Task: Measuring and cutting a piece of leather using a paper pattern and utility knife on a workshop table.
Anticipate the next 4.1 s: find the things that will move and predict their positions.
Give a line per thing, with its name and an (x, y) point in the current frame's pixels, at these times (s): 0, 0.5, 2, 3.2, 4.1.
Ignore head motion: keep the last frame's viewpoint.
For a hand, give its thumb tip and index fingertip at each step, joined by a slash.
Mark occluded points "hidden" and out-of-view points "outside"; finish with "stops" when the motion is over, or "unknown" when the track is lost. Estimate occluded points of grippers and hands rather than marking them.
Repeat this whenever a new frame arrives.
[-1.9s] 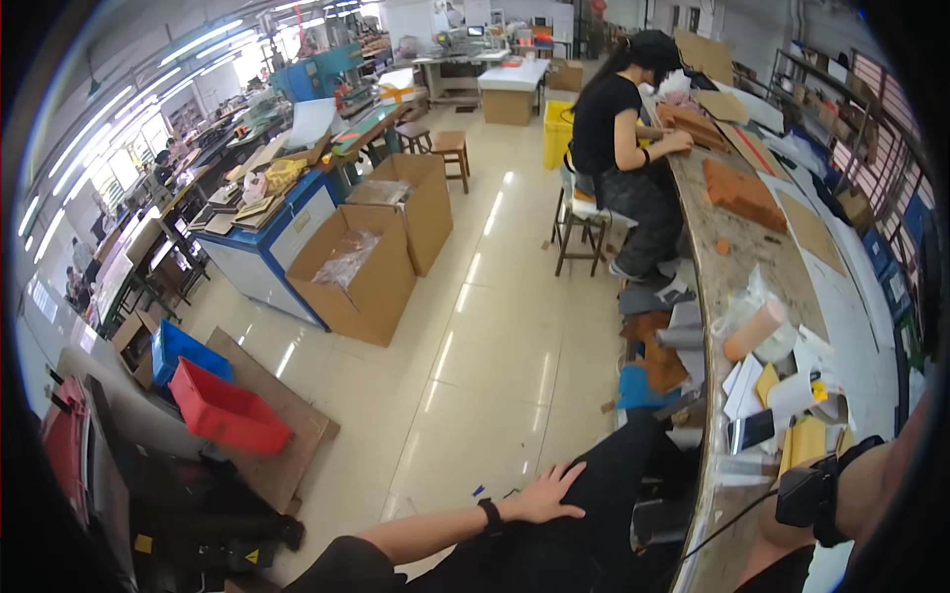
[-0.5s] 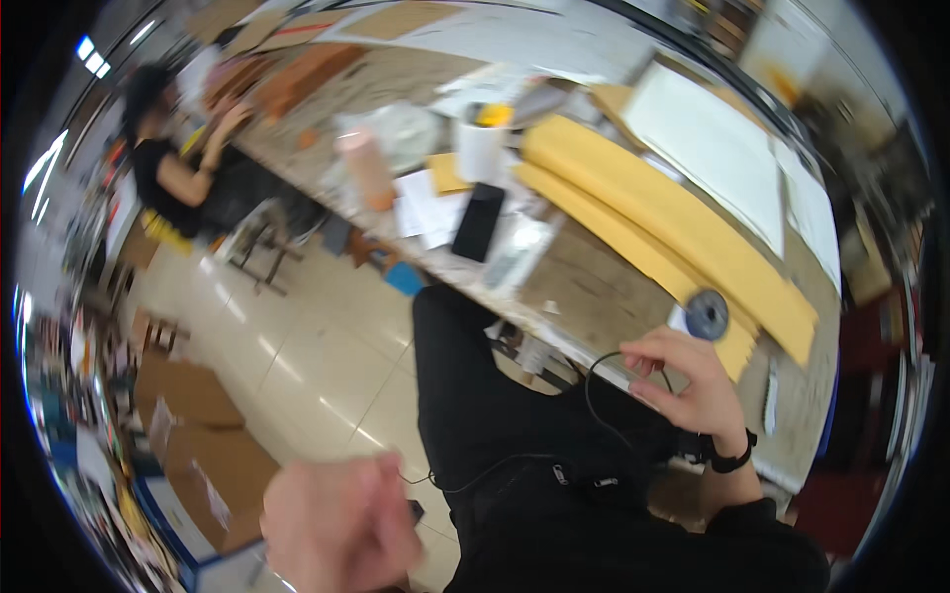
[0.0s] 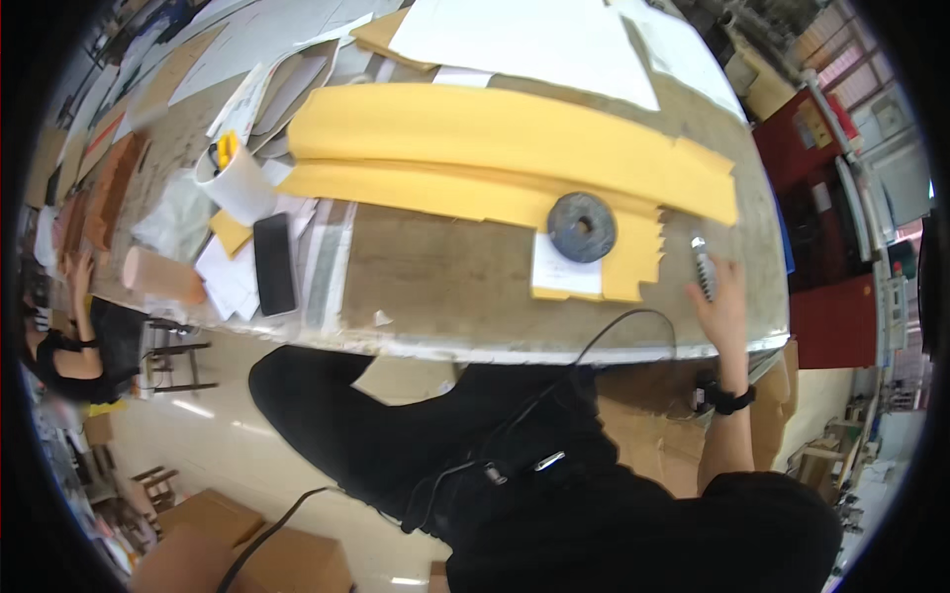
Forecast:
utility knife with black and white handle: (704, 268) (729, 273) (593, 290) (600, 288) (611, 288)
right hand: (696, 284)/(711, 255) (722, 295)/(714, 283) (608, 309)/(597, 291) (611, 305)/(585, 280) (624, 304)/(599, 282)

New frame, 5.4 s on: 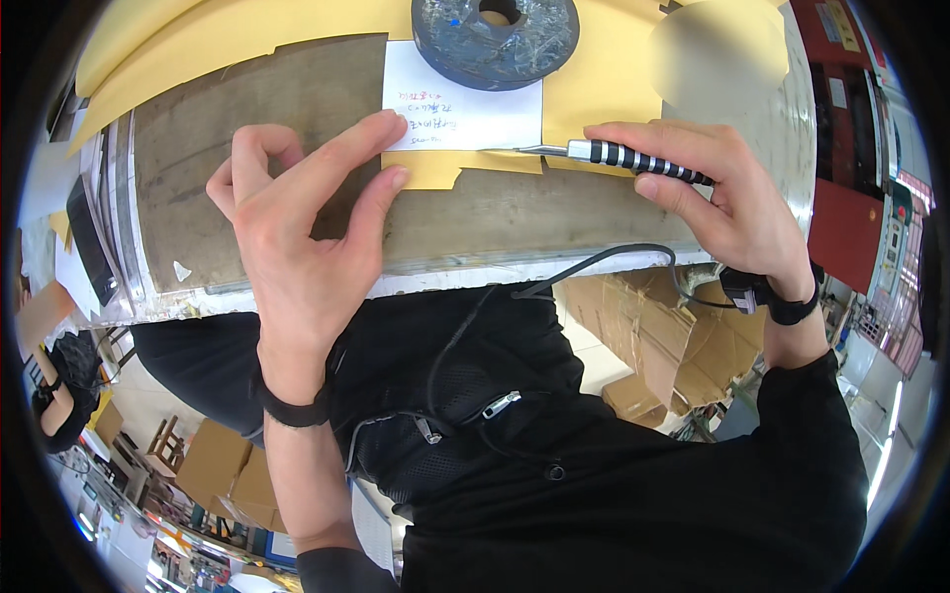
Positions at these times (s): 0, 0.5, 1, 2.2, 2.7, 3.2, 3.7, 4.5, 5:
utility knife with black and white handle: (620, 156) (643, 161) (657, 168) (741, 172) (752, 184) stops
round dark metal weight: (496, 25) (496, 25) (496, 25) (496, 25) (496, 25) (478, 25) (478, 31) (516, 11) (521, 14)
white paper pattern with writing: (462, 104) (462, 104) (462, 104) (462, 104) (462, 104) (462, 104) (462, 104) (282, 199) (326, 185)
small yellow leather rectangle: hidden hidden hidden hidden hidden hidden hidden (221, 230) (89, 294)
narrow yellow leather scrap: (450, 165) (450, 165) (450, 165) (465, 266) (719, 329) stops
left hand: (388, 179)/(395, 128) (382, 180)/(383, 124) (384, 183)/(389, 132) (442, 312)/(457, 285) (709, 482)/(763, 448) (382, 143)/(365, 146) (403, 174)/(429, 167) (283, 251)/(297, 264) (87, 306)/(108, 309)
right hand: (640, 179)/(596, 135) (662, 181)/(620, 138) (678, 190)/(638, 143) (723, 208)/(754, 169) (596, 256)/(627, 225) (462, 101)/outside (463, 99)/outside (499, 81)/outside (373, 143)/(366, 129)

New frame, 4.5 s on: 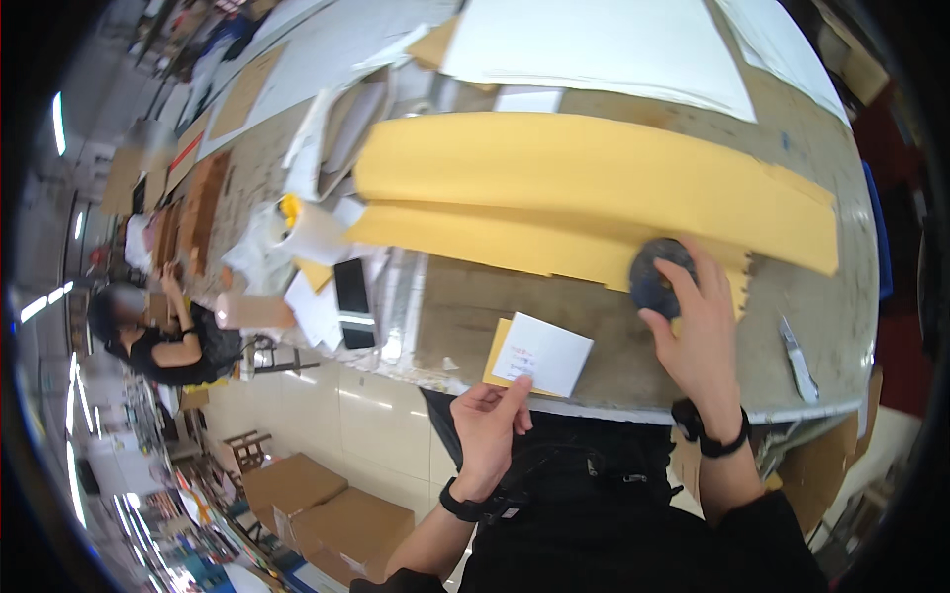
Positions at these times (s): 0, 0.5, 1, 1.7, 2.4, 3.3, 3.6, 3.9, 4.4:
round dark metal weight: (663, 277) (666, 278) (666, 278) (666, 278) (666, 278) (613, 316) (575, 342) stops
white paper pattern with writing: (543, 354) (551, 345) (560, 338) (554, 339) (746, 324) (711, 316) (714, 277) (714, 263) (694, 309)
small yellow leather rectangle: (502, 356) (346, 335) (318, 264) (325, 258) (310, 270) stops
left hand: (524, 376)/(527, 384) (329, 338)/(346, 350) (306, 265)/(302, 274) (313, 258)/(304, 265) (637, 384)/(640, 360) (609, 341)/(609, 283) (628, 383)/(656, 336) (655, 372)/(674, 351) (650, 374)/(665, 362)
right hand: (651, 314)/(662, 265) (581, 330)/(578, 320) (590, 327)/(587, 316) (585, 330)/(582, 316) (761, 337)/(771, 316) (718, 334)/(732, 320) (727, 293)/(741, 271) (744, 265)/(747, 255) (719, 283)/(718, 274)

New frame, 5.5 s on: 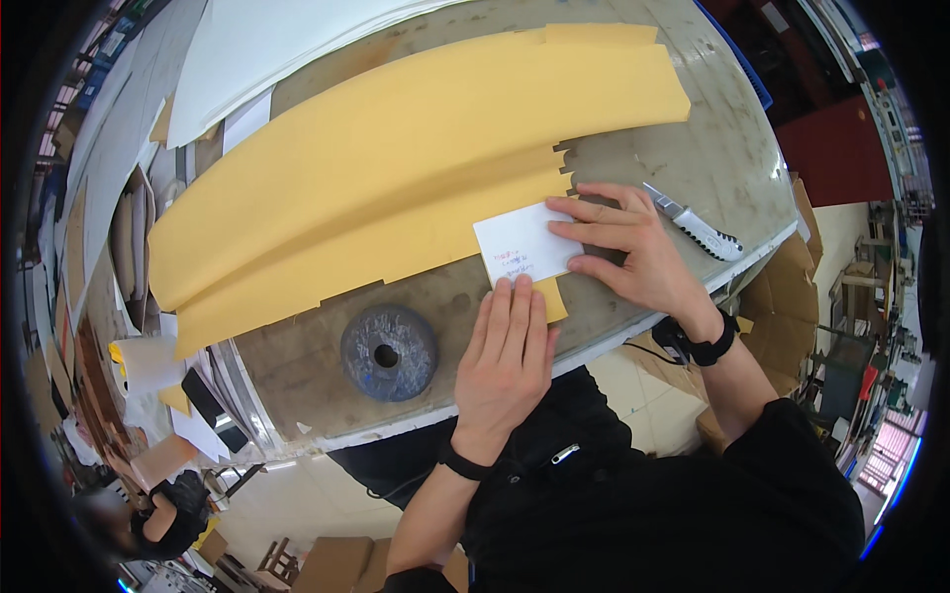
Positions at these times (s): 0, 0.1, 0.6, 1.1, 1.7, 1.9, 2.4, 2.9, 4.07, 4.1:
left hand: (544, 331)/(534, 292) (545, 330)/(533, 292) (545, 331)/(536, 292) (542, 331)/(533, 292) (553, 309)/(545, 253) (547, 310)/(538, 260) (542, 308)/(531, 261) stops
right hand: (578, 269)/(555, 230) (577, 270)/(555, 230) (582, 269)/(558, 226) (574, 270)/(557, 228) (585, 227)/(546, 213) (581, 227)/(543, 214) (580, 224)/(542, 212) (592, 223)/(559, 156) (587, 219)/(548, 187) (584, 222)/(550, 193)

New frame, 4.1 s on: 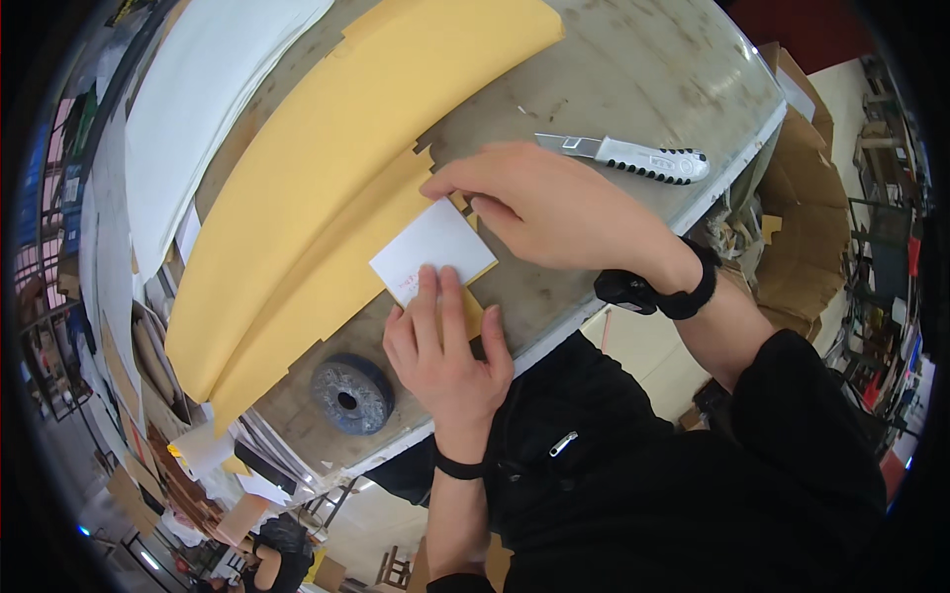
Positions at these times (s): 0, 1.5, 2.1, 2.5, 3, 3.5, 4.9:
utility knife with black and white handle: (629, 156) (629, 156) (629, 156) (629, 156) (610, 140) (528, 253) (510, 252)
left hand: (486, 309)/(448, 267) (509, 299)/(460, 260) (431, 286)/(415, 254) (457, 273)/(450, 248) (461, 273)/(448, 255) (475, 276)/(457, 231) (469, 273)/(457, 220)
right hand: (490, 208)/(443, 192) (504, 243)/(469, 211) (497, 240)/(463, 212) (491, 243)/(459, 214) (626, 155)/(628, 120) (525, 285)/(519, 225) (520, 281)/(509, 221)

